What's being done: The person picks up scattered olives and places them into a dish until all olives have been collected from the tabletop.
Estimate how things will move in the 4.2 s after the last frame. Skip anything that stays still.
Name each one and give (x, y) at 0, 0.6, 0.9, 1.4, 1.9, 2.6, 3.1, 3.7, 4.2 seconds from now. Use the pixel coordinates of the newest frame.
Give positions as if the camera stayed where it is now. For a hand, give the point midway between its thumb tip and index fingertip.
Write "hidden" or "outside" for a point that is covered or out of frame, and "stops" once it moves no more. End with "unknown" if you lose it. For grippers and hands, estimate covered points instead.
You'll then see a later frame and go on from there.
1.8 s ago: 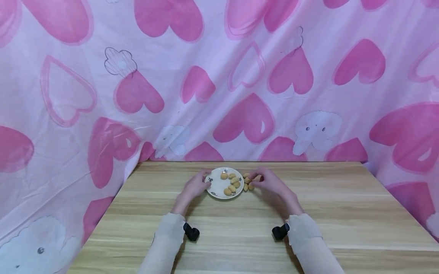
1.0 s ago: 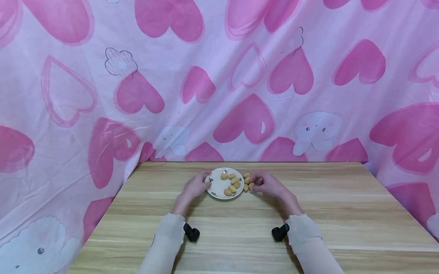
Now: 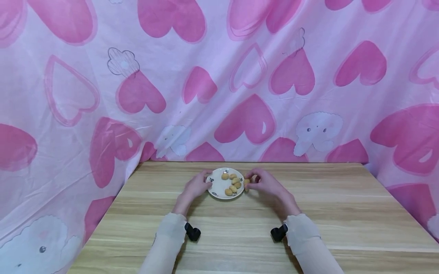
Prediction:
yellow-brown olive: (247, 181) (238, 180) (233, 178) (229, 179) stops
right hand: (247, 184) (238, 183) (233, 182) (227, 182) (224, 183) (228, 178) (236, 176) (244, 178) (249, 180)

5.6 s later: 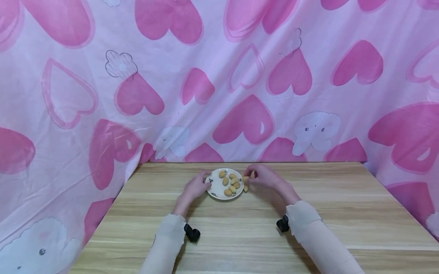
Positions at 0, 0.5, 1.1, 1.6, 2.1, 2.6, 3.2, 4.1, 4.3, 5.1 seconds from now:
yellow-brown olive: (246, 180) (237, 181) (227, 183) stops
yellow-brown olive: (246, 174) (246, 174) (246, 174) (246, 174) (246, 174) (246, 174) (246, 174) (245, 177) (242, 177) (227, 184)
right hand: (247, 180) (237, 183) (227, 184) (224, 187) (232, 180) (240, 177) (243, 175) (245, 178) (242, 179) (227, 185)

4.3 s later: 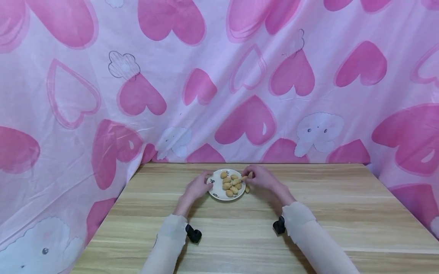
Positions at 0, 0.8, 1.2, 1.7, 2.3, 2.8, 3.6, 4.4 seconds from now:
yellow-brown olive: (244, 178) (228, 184) (223, 188) (221, 190) stops
right hand: (244, 180) (229, 185) (223, 189) (221, 191) (230, 188) (240, 188) (249, 190) (250, 190)

